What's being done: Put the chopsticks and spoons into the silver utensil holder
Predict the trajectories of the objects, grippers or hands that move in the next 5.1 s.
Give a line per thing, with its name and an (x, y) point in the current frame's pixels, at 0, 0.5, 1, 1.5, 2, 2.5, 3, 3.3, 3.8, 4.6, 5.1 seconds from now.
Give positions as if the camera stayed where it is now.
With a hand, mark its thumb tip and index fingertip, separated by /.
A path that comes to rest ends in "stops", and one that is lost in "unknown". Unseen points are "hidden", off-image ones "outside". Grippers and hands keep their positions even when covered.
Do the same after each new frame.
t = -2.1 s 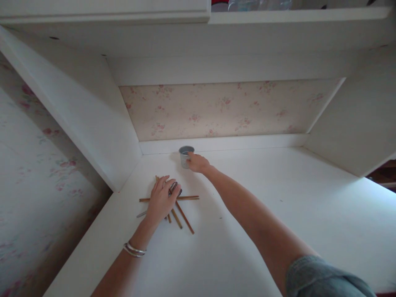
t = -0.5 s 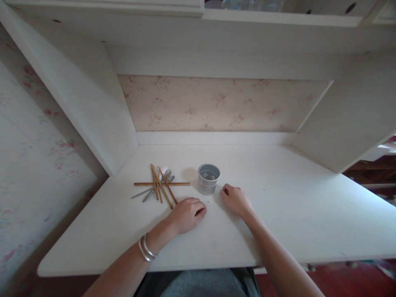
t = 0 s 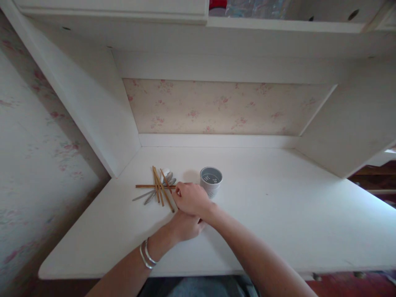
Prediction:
wooden chopstick: (169, 187) (166, 171) (226, 148) (213, 159) (213, 158) (210, 159) stops
wooden chopstick: (164, 191) (164, 191) (164, 191) (164, 191) (164, 191) (164, 191) (164, 191) (164, 191) (166, 189) (165, 189) (174, 175)
left hand: (203, 220)/(207, 210) (205, 224)/(210, 217) (211, 221)/(210, 224) (211, 220)/(210, 224) (211, 221)/(209, 224) (211, 220)/(209, 224) (162, 175)/(157, 181) (163, 175)/(155, 179) (163, 177)/(156, 178) (161, 176)/(156, 177) (166, 161)/(165, 169)
right hand: (177, 193)/(178, 195) (171, 183)/(173, 184) (224, 147)/(219, 153) (210, 164)/(209, 170) (211, 163)/(211, 170) (210, 165)/(208, 169) (221, 164)/(217, 164) (224, 172)/(219, 171) (223, 175)/(222, 168) (209, 191)/(219, 167) (208, 191)/(219, 168)

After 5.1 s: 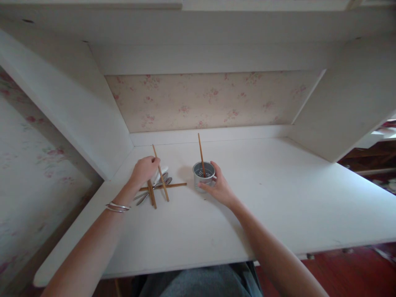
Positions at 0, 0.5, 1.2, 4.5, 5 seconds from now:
wooden chopstick: (161, 173) (190, 139) (201, 155) hidden hidden
wooden chopstick: hidden hidden hidden (174, 141) (211, 150)
left hand: (157, 159)/(157, 167) (187, 126)/(187, 129) (202, 150)/(201, 152) (212, 185)/(206, 171) (213, 186)/(204, 168)
right hand: (200, 185)/(211, 162) (200, 185)/(211, 163) (201, 186)/(211, 163) (172, 150)/(171, 153) (212, 156)/(209, 159)

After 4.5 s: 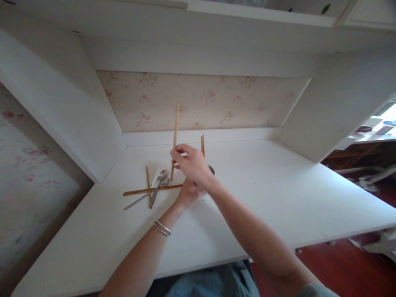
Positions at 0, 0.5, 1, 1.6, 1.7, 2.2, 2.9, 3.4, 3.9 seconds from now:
wooden chopstick: (175, 142) (211, 151) (206, 156) (205, 157) (206, 157) (206, 158) hidden hidden hidden
wooden chopstick: (148, 186) (148, 186) (148, 186) (148, 186) (148, 186) (148, 186) (148, 186) (148, 185) (196, 143)
left hand: (211, 186)/(205, 172) (213, 187)/(203, 169) (213, 187)/(202, 168) (213, 187)/(202, 169) (213, 187)/(202, 169) (213, 187)/(203, 169) (177, 175)/(175, 177) (149, 180)/(144, 186) (195, 141)/(194, 141)
right hand: (173, 151)/(171, 154) (211, 157)/(208, 160) (207, 165)/(204, 162) (205, 160)/(203, 161) (206, 158)/(204, 161) (206, 161)/(203, 163) (204, 186)/(210, 167) stops

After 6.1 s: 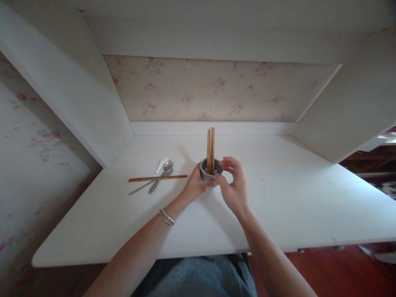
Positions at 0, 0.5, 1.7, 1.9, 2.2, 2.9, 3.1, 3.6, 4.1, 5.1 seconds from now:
wooden chopstick: (158, 179) (158, 179) (159, 179) (162, 179) (166, 176) (191, 144) (211, 129) (231, 143) (219, 151) hidden
left hand: (220, 180)/(214, 164) (216, 184)/(205, 169) unknown
right hand: (217, 176)/(219, 159) (175, 179)/(174, 178) (177, 176)/(177, 177) (183, 177)/(180, 179) (187, 173)/(184, 175) (201, 141)/(196, 133) (226, 113)/(231, 101) (230, 125)/(231, 118) (216, 139)/(213, 138) (210, 180)/(218, 158)

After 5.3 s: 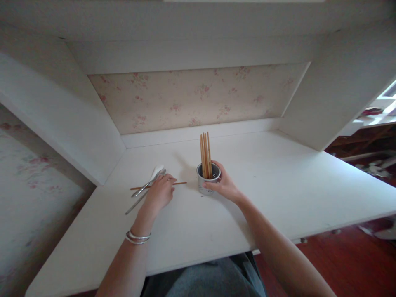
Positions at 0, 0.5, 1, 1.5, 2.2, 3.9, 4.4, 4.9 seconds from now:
wooden chopstick: (158, 186) (166, 182) (177, 171) (167, 146) (196, 157) hidden hidden hidden
large metal spoon: (149, 183) (149, 183) (149, 183) (149, 183) (149, 183) (157, 184) (159, 180) (201, 158)
left hand: (174, 187)/(179, 183) (181, 180)/(184, 182) (190, 167)/(194, 162) (159, 130)/(156, 125) (198, 150)/(197, 147) (213, 190)/(203, 170) (214, 190)/(204, 171) (212, 186)/(203, 169)
right hand: (204, 185)/(210, 162) (204, 185)/(210, 162) (204, 186)/(211, 163) (202, 187)/(209, 163) (200, 190)/(207, 164) (149, 194)/(152, 190) (157, 185)/(158, 180) (199, 161)/(199, 157)

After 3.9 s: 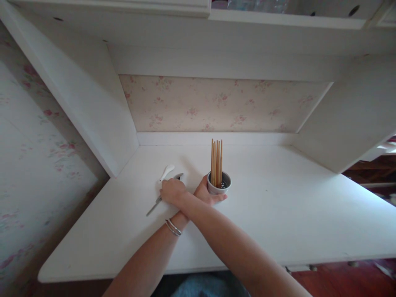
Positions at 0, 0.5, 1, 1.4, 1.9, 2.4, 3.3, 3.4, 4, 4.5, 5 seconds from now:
large metal spoon: (170, 183) (173, 180) (223, 164) (228, 173) stops
long thin metal spoon: (160, 199) (160, 199) (160, 199) (160, 199) (160, 199) (172, 195) (210, 153) (211, 158) (215, 164) (213, 172) (212, 171)
left hand: (228, 197)/(218, 176) (228, 198)/(218, 177) (227, 193)/(218, 175) (229, 196)/(219, 175) (233, 198)/(229, 179) (175, 194)/(169, 194) (204, 150)/(204, 153) (206, 155)/(206, 159) (210, 163)/(212, 164) (208, 171)/(211, 171) (173, 170)/(169, 167)
right hand: (161, 192)/(164, 189) (170, 184)/(171, 179) (221, 167)/(220, 162) (226, 169)/(224, 171) (218, 191)/(222, 165) (215, 192)/(219, 173) stops

